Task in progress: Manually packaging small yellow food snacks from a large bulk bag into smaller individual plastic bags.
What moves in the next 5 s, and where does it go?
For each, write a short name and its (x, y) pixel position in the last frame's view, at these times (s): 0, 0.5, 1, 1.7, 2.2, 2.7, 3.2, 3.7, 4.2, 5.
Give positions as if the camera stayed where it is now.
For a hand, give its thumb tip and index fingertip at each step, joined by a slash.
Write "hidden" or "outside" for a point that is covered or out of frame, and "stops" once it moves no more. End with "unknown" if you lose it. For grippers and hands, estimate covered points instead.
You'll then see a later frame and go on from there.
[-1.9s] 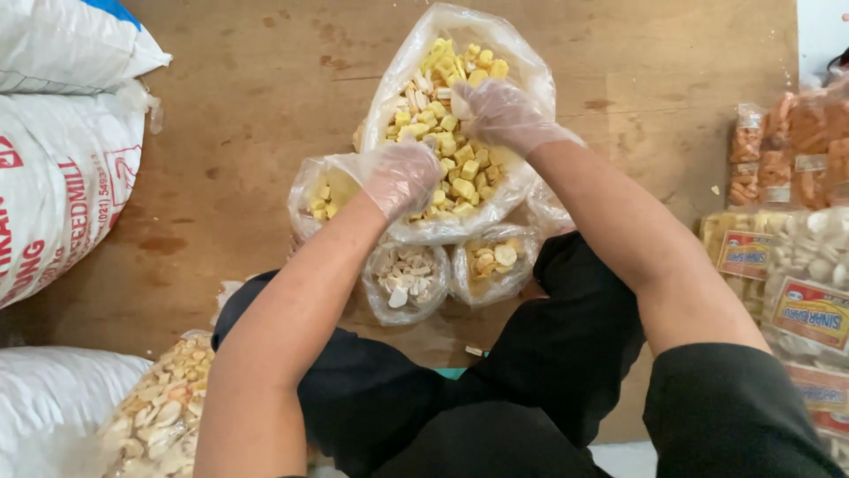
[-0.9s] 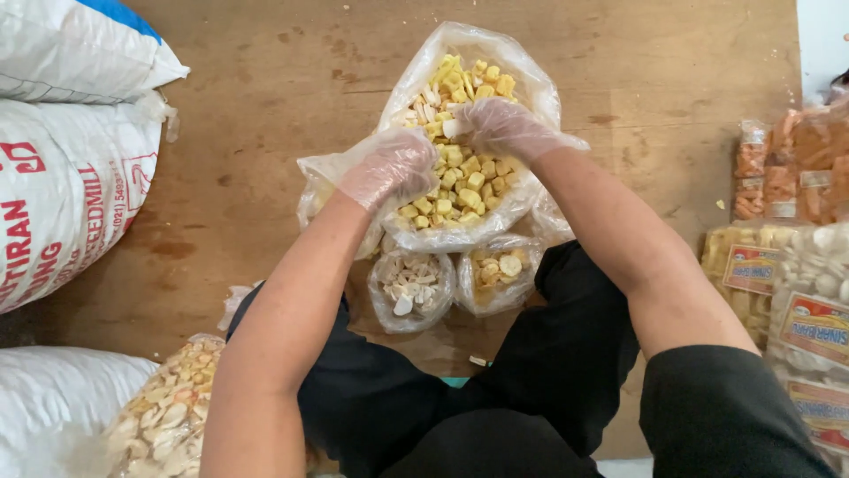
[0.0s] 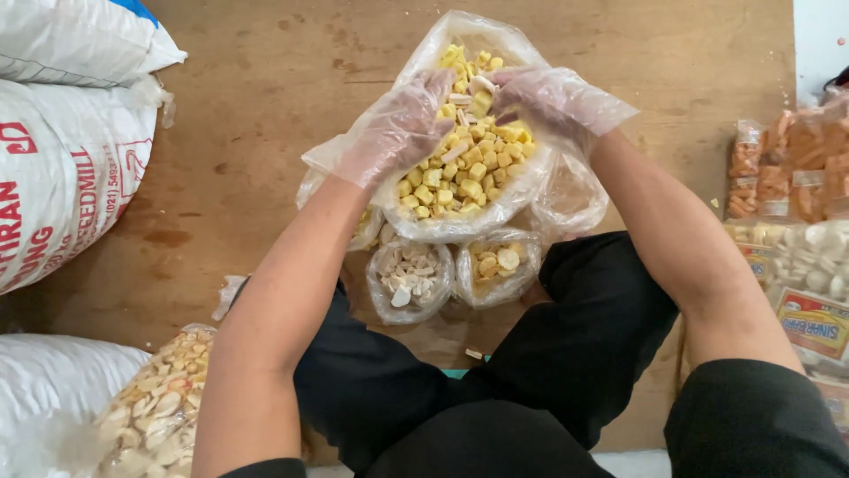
flat white oblong snack piece: hidden hidden (444, 176) hidden hidden hidden hidden (405, 291) stops
left hand: (452, 122)/(448, 70) (459, 119)/(455, 119) (431, 162)/(423, 172) (397, 212)/(394, 218) (423, 181)/(419, 189) (443, 171)/(426, 172) (413, 259)/(407, 276) (400, 199)/(388, 210) (396, 170)/(387, 178) (384, 110)/(393, 104)
right hand: (494, 104)/(478, 104) (499, 125)/(494, 117) (484, 208)/(486, 206) (493, 174)/(480, 154) (463, 159)/(465, 165) (455, 146)/(450, 139) (529, 155)/(512, 142) (509, 174)/(521, 167) (515, 154)/(522, 160) (449, 132)/(445, 134)

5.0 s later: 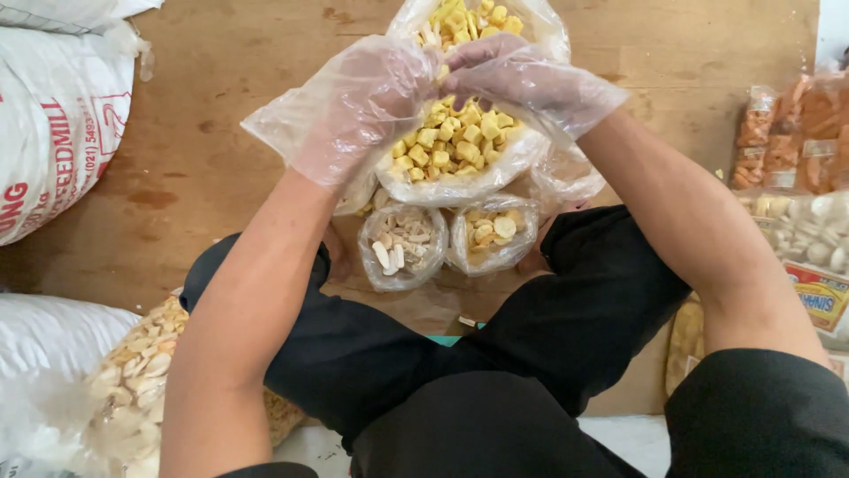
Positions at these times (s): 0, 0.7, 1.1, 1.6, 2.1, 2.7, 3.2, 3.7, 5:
left hand: (378, 62)/(387, 55) (357, 104)/(374, 98) (358, 88)/(373, 88) (358, 69)/(363, 78) (448, 100)/(437, 115) (349, 153)/(339, 165) (409, 139)/(414, 130) (416, 56)/(431, 64) (432, 84)/(428, 78)
right hand: (446, 83)/(442, 87) (488, 68)/(446, 48) (482, 66)/(480, 77) (457, 63)/(472, 65) (474, 104)/(478, 88) (488, 85)/(480, 71) (468, 175)/(455, 161) (519, 88)/(507, 67) (517, 86)/(484, 73)

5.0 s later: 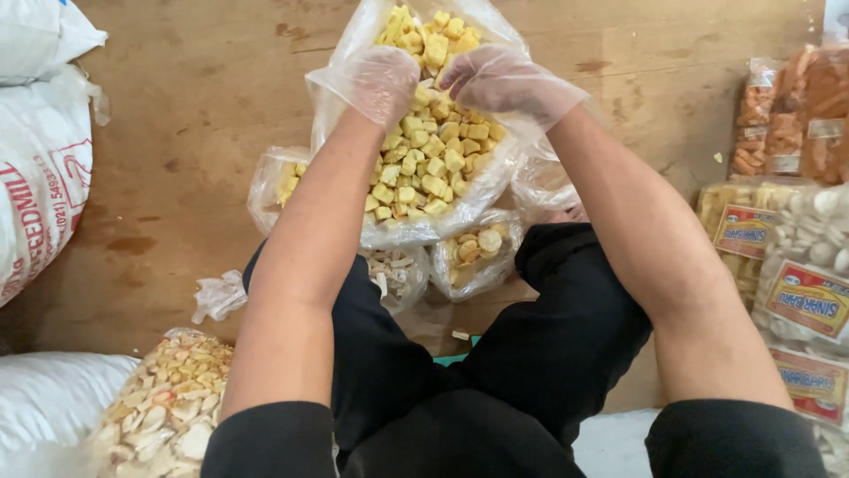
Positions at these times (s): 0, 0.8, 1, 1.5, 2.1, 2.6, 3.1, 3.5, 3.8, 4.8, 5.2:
handful of white stick snacks: hidden (377, 78) (340, 130) (325, 155) (315, 163) (342, 195) (350, 262) (356, 306) (356, 306) hidden hidden
left hand: (394, 94)/(390, 86) (389, 116)/(394, 93) (344, 139)/(362, 131) (346, 161)/(346, 148) (353, 167)/(351, 154) (392, 193)/(369, 207) (383, 182)/(320, 214) (391, 252)/(388, 211) (387, 215)/(350, 231) (385, 94)/(379, 102) (395, 67)/(407, 85)
right hand: (475, 105)/(439, 90) (401, 65)/(400, 50) (404, 93)/(399, 80) (392, 204)/(378, 169) (408, 238)/(411, 236) (387, 197)/(406, 191) (397, 268)/(387, 251) (434, 150)/(421, 140) (469, 101)/(452, 89) (402, 93)/(417, 105) (416, 109)/(401, 106)

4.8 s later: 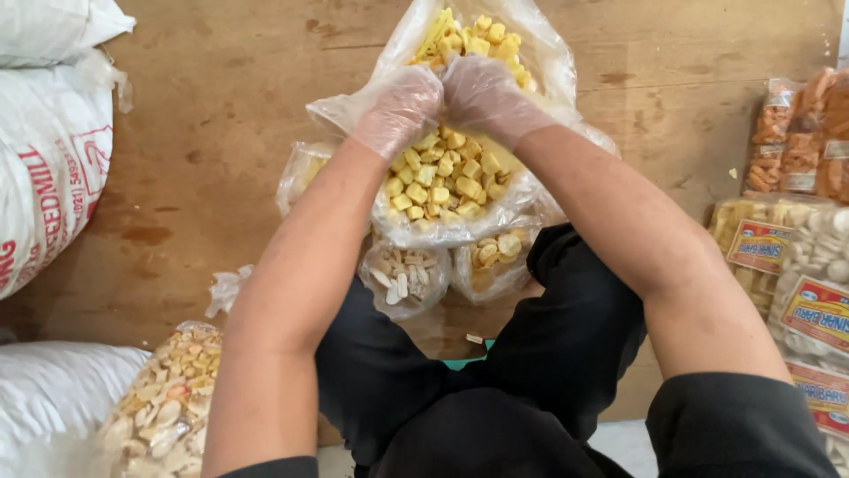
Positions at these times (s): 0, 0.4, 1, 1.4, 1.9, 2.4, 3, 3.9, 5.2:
left hand: (420, 98)/(413, 106) (433, 72)/(445, 90) (426, 98)/(426, 103) (441, 93)/(425, 98) (421, 126)/(415, 134) (383, 132)/(414, 127) (403, 137)/(426, 120) (436, 201)/(440, 222) (418, 229)/(419, 238)
right hand: (441, 98)/(455, 111) (456, 115)/(440, 112) (456, 110)/(461, 116) (466, 111)/(464, 112) (441, 109)/(445, 113) (439, 113)/(449, 121) (459, 118)/(449, 120) (460, 176)/(459, 177) (441, 144)/(438, 147)

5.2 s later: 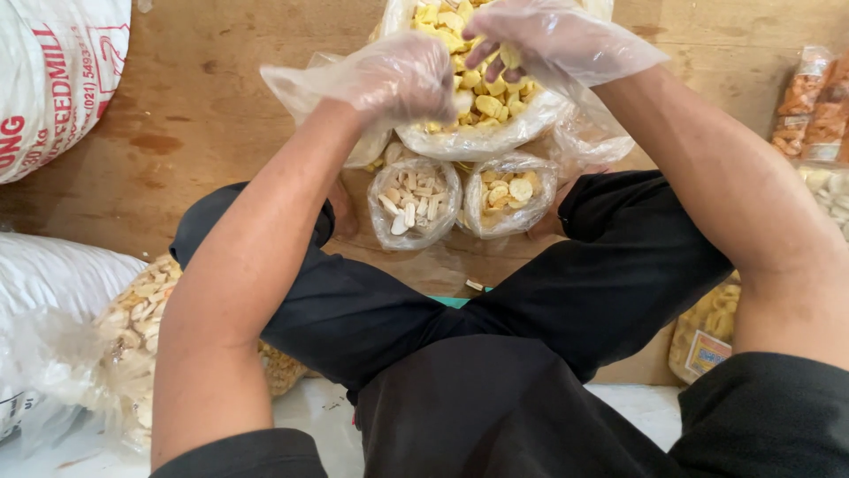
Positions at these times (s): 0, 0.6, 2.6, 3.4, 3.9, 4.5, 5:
yellow cube snack piece: hidden hidden (524, 10) (548, 19) (475, 8) hidden hidden
left hand: (438, 118)/(439, 120) (452, 25)/(479, 17) (503, 44)/(467, 44) (414, 164)/(403, 141) (477, 33)/(485, 30) (366, 68)/(350, 51) outside/(468, 13)
right hand: (470, 33)/(465, 46) (463, 23)/(453, 28) (520, 43)/(518, 50) (538, 55)/(527, 36) (471, 32)/(473, 58) outside (448, 12)/(454, 7)

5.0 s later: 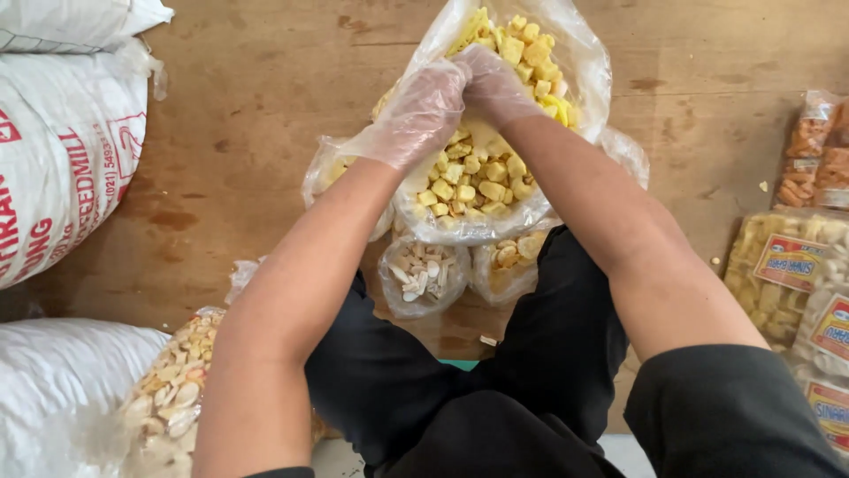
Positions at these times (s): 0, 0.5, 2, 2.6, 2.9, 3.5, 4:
left hand: (443, 90)/(463, 105) (420, 102)/(418, 103) (446, 286)/(432, 264) (411, 276)/(399, 270) (404, 258)/(398, 261) (386, 268)/(380, 266) (391, 271)/(396, 255)
right hand: (444, 96)/(450, 95) (460, 97)/(456, 100) (468, 290)/(444, 274) (434, 326)/(434, 299) (430, 306)/(435, 283) (447, 295)/(443, 269) (467, 277)/(470, 266)

